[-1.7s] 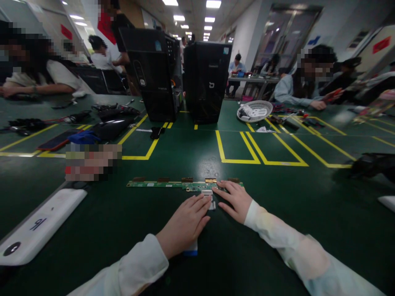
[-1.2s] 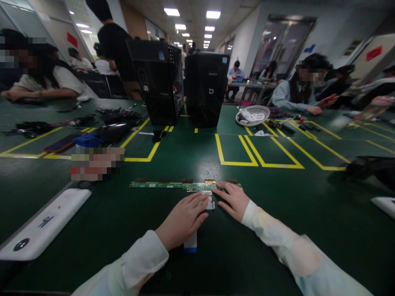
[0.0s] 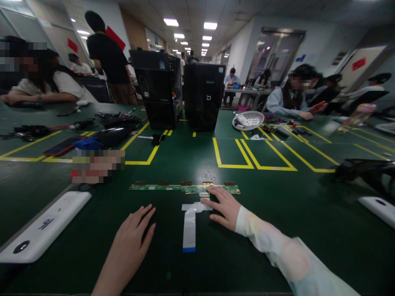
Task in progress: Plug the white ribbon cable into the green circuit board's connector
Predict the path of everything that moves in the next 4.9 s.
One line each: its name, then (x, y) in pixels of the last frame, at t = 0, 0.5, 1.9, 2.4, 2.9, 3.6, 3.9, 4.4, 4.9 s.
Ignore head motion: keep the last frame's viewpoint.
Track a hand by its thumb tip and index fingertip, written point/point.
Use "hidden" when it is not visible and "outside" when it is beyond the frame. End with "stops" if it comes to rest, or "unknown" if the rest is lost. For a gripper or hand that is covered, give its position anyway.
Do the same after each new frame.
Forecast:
long green circuit board: (185, 188) (209, 195) (327, 203) (325, 188) (318, 186) stops
white ribbon cable with blue tip: (190, 219) (216, 229) (301, 199) (300, 184) (301, 190) (261, 186) (217, 192) (164, 239) (163, 239)
right hand: (209, 218)/(201, 200) (236, 236)/(228, 212) (326, 222)/(317, 217) (313, 196)/(323, 195) (316, 200)/(321, 198) (279, 196)/(275, 188) (234, 193)/(228, 187) (187, 237)/(178, 217) (203, 205)/(199, 186)

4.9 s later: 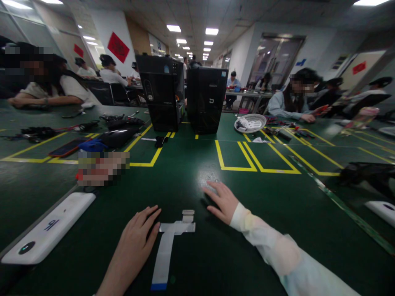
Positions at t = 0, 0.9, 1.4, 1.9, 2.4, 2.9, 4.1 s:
long green circuit board: (323, 188) (320, 185) (308, 199) (284, 199) (236, 190) (193, 192) (187, 192)
right hand: (207, 207)/(203, 189) (307, 186)/(316, 187) (307, 212)/(309, 202) (295, 219)/(287, 204) (245, 208)/(236, 195) (204, 215)/(198, 198) (219, 207)/(214, 195)

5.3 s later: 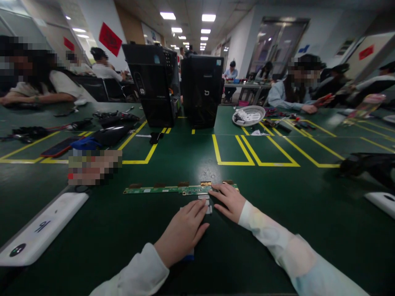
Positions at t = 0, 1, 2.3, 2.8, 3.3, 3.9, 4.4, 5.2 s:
left hand: (208, 225)/(210, 206) (206, 224)/(209, 205) (203, 221)/(208, 203) (203, 223)/(209, 205) (204, 227)/(208, 207) (207, 230)/(210, 205) (210, 230)/(210, 203) (186, 204)/(190, 198)
right hand: (214, 205)/(208, 192) (216, 206)/(209, 193) (218, 206)/(209, 194) (219, 206)/(209, 194) (218, 206)/(209, 195) (222, 205)/(209, 194) (223, 204)/(209, 195) (223, 201)/(212, 199)

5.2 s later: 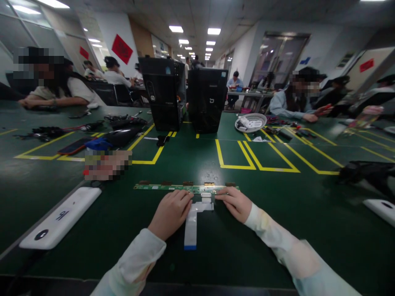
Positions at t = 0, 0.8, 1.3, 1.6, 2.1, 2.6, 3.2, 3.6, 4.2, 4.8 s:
long green circuit board: (187, 187) (189, 188) (216, 198) (283, 204) hidden hidden (317, 184) stops
white ribbon cable with blue tip: (192, 219) (192, 217) (223, 233) (287, 231) hidden hidden (298, 186) (299, 187) (244, 187) (171, 220)
left hand: (191, 202)/(194, 197) (155, 216)/(157, 205) stops
right hand: (226, 201)/(215, 199) (209, 214)/(202, 199) (242, 231)/(232, 213) (312, 243)/(300, 224) unknown

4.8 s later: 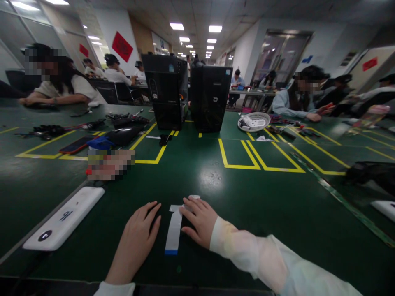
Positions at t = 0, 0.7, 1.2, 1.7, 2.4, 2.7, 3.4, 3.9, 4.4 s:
long green circuit board: (325, 184) (325, 184) (322, 179) (312, 187) (258, 193) (226, 188) (195, 188) (192, 188) (189, 187)
white ribbon cable with blue tip: (176, 220) (173, 230) stops
right hand: (182, 232)/(180, 209) (220, 191)/(218, 175) (308, 182)/(321, 178) (304, 191)/(307, 188) (266, 212)/(257, 200) (233, 206)/(225, 195) (203, 209)/(198, 194) (232, 200)/(224, 191) (223, 201)/(216, 192)

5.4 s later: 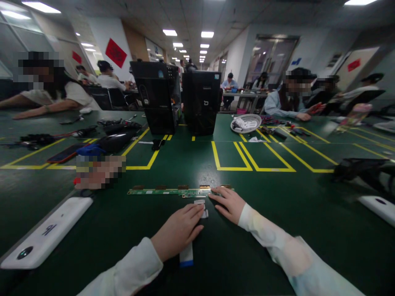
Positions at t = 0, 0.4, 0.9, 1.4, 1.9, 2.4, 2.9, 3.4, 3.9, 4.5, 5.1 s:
long green circuit board: (181, 192) (181, 192) (181, 192) (181, 192) (181, 192) (181, 192) (181, 192) (181, 192) (184, 193) (247, 202) (305, 210)
white ribbon cable with blue tip: (188, 228) (189, 224) (187, 224) (187, 224) (187, 224) (185, 223) (185, 223) (185, 223) (188, 224) (253, 238) (293, 225)
left hand: (202, 228)/(208, 211) (203, 223)/(208, 207) (201, 222)/(207, 207) (201, 221)/(206, 206) (202, 222)/(207, 207) (187, 204)/(192, 200) (145, 226)/(149, 214) (147, 222)/(147, 210) stops
right hand: (216, 206)/(208, 196) (216, 206)/(208, 196) (217, 207)/(208, 196) (217, 207)/(209, 196) (217, 207)/(209, 196) (217, 207)/(208, 196) (217, 207)/(208, 195) (213, 210)/(205, 200) (210, 226)/(201, 205) (280, 249)/(268, 225) (331, 254)/(318, 235)

